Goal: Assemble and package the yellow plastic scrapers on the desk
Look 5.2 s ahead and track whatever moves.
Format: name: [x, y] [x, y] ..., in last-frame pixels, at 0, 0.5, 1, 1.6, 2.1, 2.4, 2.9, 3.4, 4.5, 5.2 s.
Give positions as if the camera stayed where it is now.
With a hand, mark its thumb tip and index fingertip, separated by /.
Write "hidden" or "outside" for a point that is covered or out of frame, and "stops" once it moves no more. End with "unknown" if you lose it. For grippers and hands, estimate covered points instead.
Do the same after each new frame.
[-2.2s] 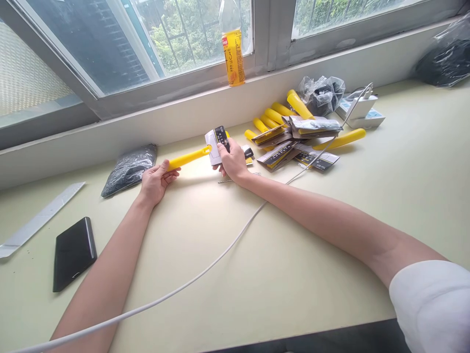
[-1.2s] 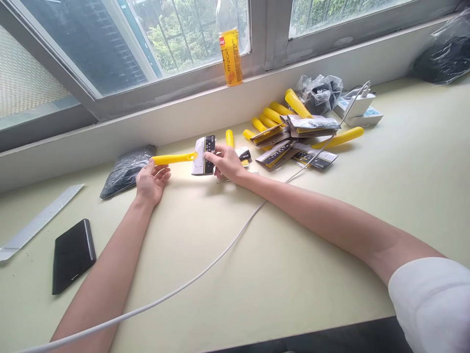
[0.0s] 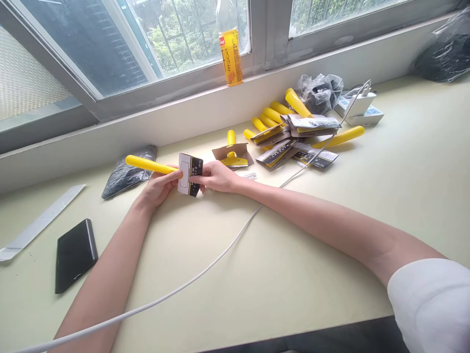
yellow scraper with card sleeve: [173, 172] [172, 172] [173, 171] [179, 167] [180, 166] [185, 162] [185, 163] [182, 160] [189, 162] [190, 160]
left hand: [182, 172]/[183, 170] [179, 171]/[177, 172] [183, 174]/[182, 172] [188, 174]/[189, 172] [189, 176]/[191, 174] [191, 177]/[192, 176] [189, 178]/[191, 177] [189, 175]/[189, 175] [189, 171]/[191, 176] [187, 169]/[188, 173]
right hand: [191, 180]/[195, 185] [186, 173]/[199, 181] [191, 169]/[203, 177] [196, 162]/[202, 171] [193, 165]/[197, 174] [198, 157]/[203, 167] [197, 159]/[202, 168] [193, 166]/[199, 177] [201, 162]/[202, 164] [201, 155]/[206, 159]

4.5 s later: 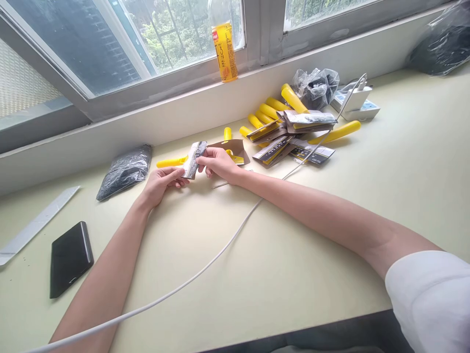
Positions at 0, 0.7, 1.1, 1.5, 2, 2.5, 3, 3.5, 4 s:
yellow scraper with card sleeve: [185, 161] [186, 159] [186, 160] [186, 160] [183, 164] [183, 164] [185, 161] [192, 155] [202, 134]
right hand: [197, 161]/[198, 163] [196, 154]/[202, 157] [197, 158]/[201, 159] [196, 158]/[200, 160] [196, 161]/[204, 164] [194, 164]/[199, 175] [195, 161]/[200, 172] [200, 150]/[204, 160] [206, 112]/[212, 125]

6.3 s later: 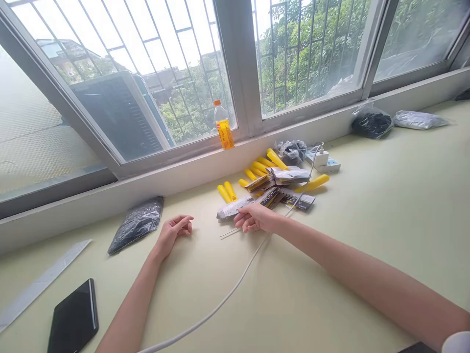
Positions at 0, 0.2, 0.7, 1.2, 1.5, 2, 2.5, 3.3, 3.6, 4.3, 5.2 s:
yellow scraper with card sleeve: [234, 202] [234, 199] [233, 198] [233, 200] [233, 200] [232, 200] [231, 201] [231, 201] [229, 202] [226, 204] [223, 208]
yellow scraper with card sleeve: [227, 201] [227, 201] [227, 201] [227, 201] [227, 201] [230, 199] [229, 203] [228, 205] [226, 209] [222, 207] [218, 210]
left hand: [191, 217]/[193, 219] [191, 217]/[193, 220] [191, 217]/[193, 221] [191, 217]/[193, 221] [191, 217]/[193, 221] [220, 221]/[217, 203] [223, 218]/[222, 209] [220, 216]/[222, 215] [219, 216]/[220, 215] [225, 222]/[229, 209] [229, 222]/[225, 215]
right hand: [240, 212]/[236, 221] [234, 214]/[237, 225] [234, 216]/[229, 209] [235, 217]/[235, 212] [232, 220]/[231, 216] [233, 219]/[228, 216] [236, 217]/[232, 203] [237, 215]/[230, 205] [238, 211]/[229, 210] [237, 219]/[232, 217] [238, 220]/[230, 219]

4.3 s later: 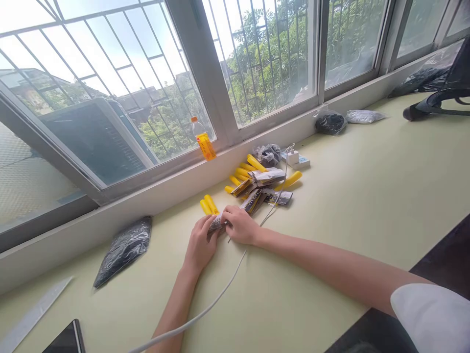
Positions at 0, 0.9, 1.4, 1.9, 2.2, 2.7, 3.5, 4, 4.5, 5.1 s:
left hand: [217, 230]/[218, 217] [221, 229]/[215, 224] [212, 226]/[212, 221] [217, 229]/[213, 225] [218, 231]/[214, 225] [215, 227]/[215, 226] [211, 226]/[212, 227] [214, 227]/[213, 230] [217, 229]/[216, 224] [213, 228]/[215, 224]

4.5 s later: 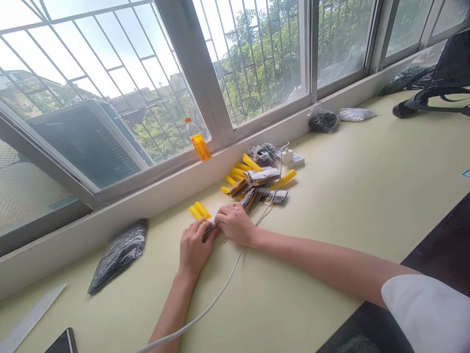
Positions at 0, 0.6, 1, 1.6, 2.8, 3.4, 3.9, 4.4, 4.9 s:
left hand: [214, 230]/[212, 225] [209, 229]/[212, 225] [209, 229]/[210, 231] [209, 232]/[210, 229] [217, 233]/[214, 225] [217, 230]/[211, 224] [207, 230]/[213, 222] [204, 229]/[212, 222] [212, 231]/[215, 220]

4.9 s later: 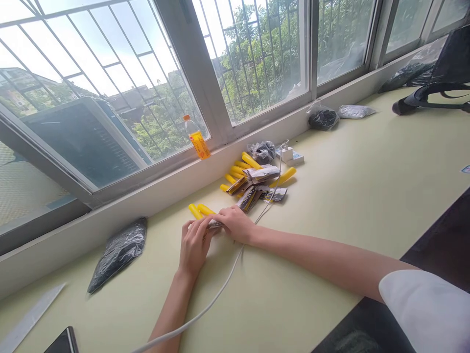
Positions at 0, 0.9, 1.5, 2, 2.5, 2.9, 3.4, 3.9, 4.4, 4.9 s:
yellow scraper with card sleeve: [211, 215] [210, 213] [209, 215] [207, 216] [205, 216] [213, 206] [219, 204] [227, 197] [222, 203] [226, 203]
yellow scraper with card sleeve: [202, 220] [203, 221] [201, 223] [198, 225] [200, 224] [190, 218] [179, 225] [166, 231] [150, 246] [152, 247]
left hand: [212, 230]/[214, 218] [217, 230]/[208, 225] [211, 231]/[208, 229] [219, 231]/[206, 228] [204, 235]/[202, 224] [193, 225]/[194, 221] [174, 221]/[176, 224] [162, 234]/[162, 230] [148, 245]/[148, 244] [148, 247]/[149, 246]
right hand: [224, 223]/[210, 219] [222, 221]/[212, 215] [219, 223]/[210, 218] [214, 225]/[206, 223] [214, 223]/[207, 221] [219, 212]/[215, 211] [221, 204]/[220, 202] [231, 188]/[230, 194] [228, 193]/[226, 201] [229, 194]/[229, 200]

